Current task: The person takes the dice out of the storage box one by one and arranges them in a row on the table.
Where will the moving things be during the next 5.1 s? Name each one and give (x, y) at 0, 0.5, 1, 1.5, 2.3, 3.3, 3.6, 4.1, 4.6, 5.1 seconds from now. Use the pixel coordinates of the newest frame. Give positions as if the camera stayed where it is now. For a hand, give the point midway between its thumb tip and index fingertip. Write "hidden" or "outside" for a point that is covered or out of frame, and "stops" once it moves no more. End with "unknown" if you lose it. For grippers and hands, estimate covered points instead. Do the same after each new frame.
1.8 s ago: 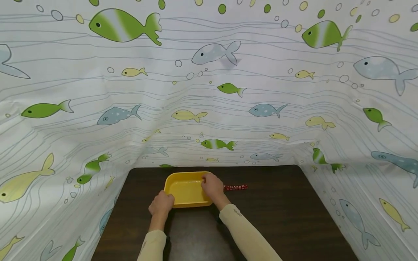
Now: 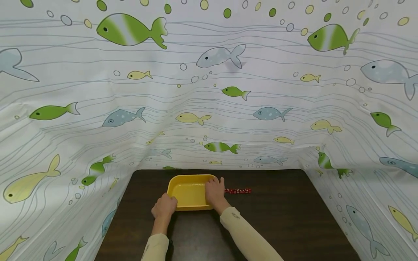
red die: hidden hidden hidden (196, 194) (197, 192) (208, 182) (214, 178) (229, 175) (246, 175) (260, 179)
right hand: (203, 190) (201, 194) (194, 195) (192, 199) (193, 198) (202, 185) (208, 182) (223, 179) (240, 178) (254, 183)

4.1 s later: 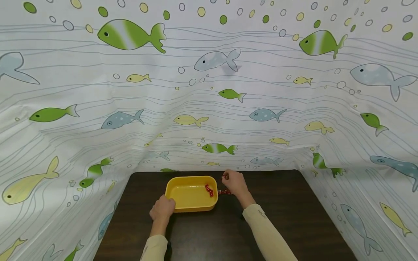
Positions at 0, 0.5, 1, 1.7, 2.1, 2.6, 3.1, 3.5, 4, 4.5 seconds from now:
red die: (226, 175) (243, 175) (256, 180) (254, 189) (252, 189) stops
right hand: (220, 180) (237, 179) (251, 184) (250, 193) (248, 192) (249, 191) (242, 183) (227, 181) (210, 186) (206, 192)

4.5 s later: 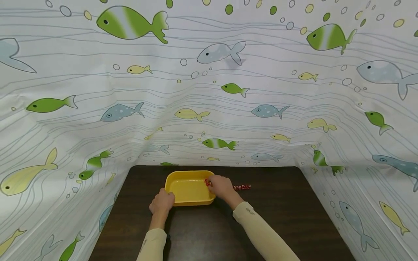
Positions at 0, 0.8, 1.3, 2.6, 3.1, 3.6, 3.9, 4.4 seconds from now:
red die: hidden hidden hidden hidden (197, 184) (199, 180) (206, 176) (217, 174)
right hand: (205, 187) (206, 194) (205, 192) (201, 192) (192, 187) (194, 182) (200, 179) (212, 175)

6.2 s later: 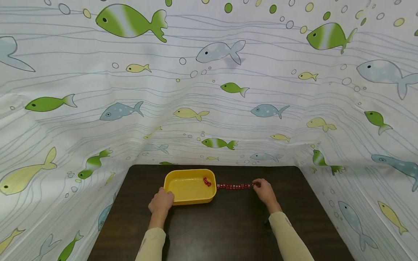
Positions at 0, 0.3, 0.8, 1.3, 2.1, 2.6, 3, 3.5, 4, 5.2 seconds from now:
right hand: (251, 186) (251, 186) (249, 186) (250, 187) (232, 175) (212, 180) (202, 180) (199, 178) (199, 181) (198, 183)

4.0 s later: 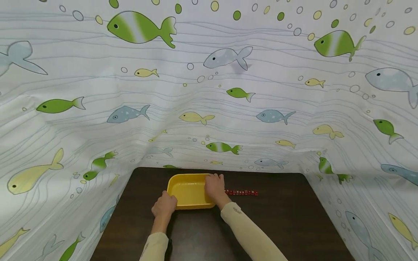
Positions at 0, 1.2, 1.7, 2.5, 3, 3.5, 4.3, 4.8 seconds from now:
red die: hidden hidden hidden (191, 186) (194, 183) (210, 178) (241, 176) (262, 184)
right hand: (203, 184) (201, 187) (197, 191) (185, 190) (187, 186) (202, 180) (234, 178) (257, 186)

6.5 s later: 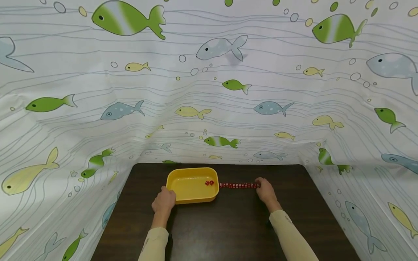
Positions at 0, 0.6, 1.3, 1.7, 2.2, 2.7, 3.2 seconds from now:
right hand: (255, 186) (258, 183) (232, 171) (216, 174) (203, 179) (201, 182) (202, 186)

